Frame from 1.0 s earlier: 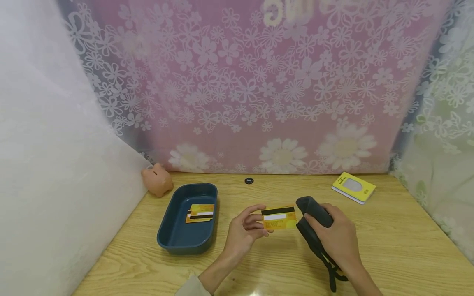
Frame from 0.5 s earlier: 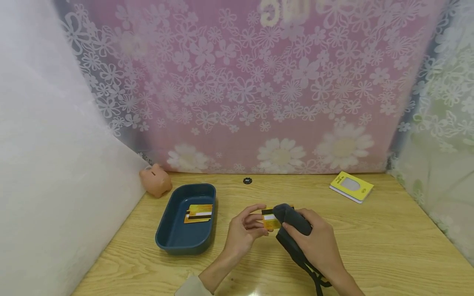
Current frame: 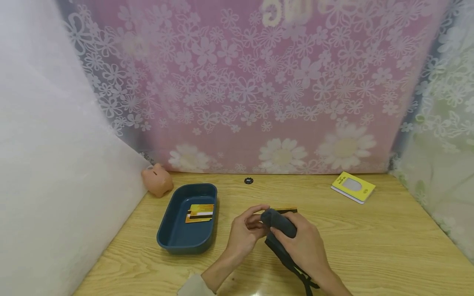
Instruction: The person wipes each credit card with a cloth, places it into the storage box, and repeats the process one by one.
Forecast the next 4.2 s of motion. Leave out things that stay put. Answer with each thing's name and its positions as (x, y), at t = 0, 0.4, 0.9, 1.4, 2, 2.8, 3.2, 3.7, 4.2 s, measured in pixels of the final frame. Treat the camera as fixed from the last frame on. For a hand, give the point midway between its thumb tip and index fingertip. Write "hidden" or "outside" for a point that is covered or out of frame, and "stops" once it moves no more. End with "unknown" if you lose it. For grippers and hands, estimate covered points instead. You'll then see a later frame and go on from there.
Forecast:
yellow credit card: (281, 214) (277, 222) (280, 222) (279, 219) (281, 214) (280, 224) (278, 224) (243, 204) (201, 199)
dark gray cloth: (281, 238) (294, 233) (313, 229) (300, 233) (284, 237) (302, 232) (318, 230) (339, 232) (378, 234)
left hand: (275, 217) (275, 219) (274, 220) (273, 217) (274, 218) (273, 222) (270, 221) (235, 203) (196, 198)
right hand: (278, 222) (292, 217) (312, 211) (298, 218) (282, 224) (301, 216) (318, 213) (337, 216) (376, 216)

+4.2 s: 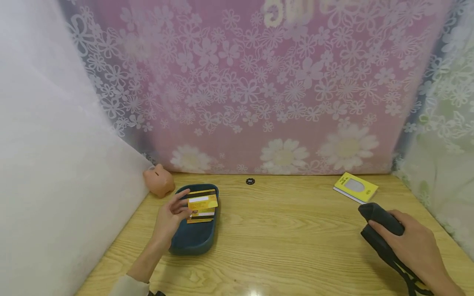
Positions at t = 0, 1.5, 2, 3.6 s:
yellow credit card: (202, 200) (204, 212) (203, 214) hidden
dark gray cloth: (381, 235) (401, 241) (393, 240) (388, 257)
left hand: (197, 199) (200, 209) (202, 206) (232, 198)
right hand: (379, 217) (396, 226) (387, 223) (364, 229)

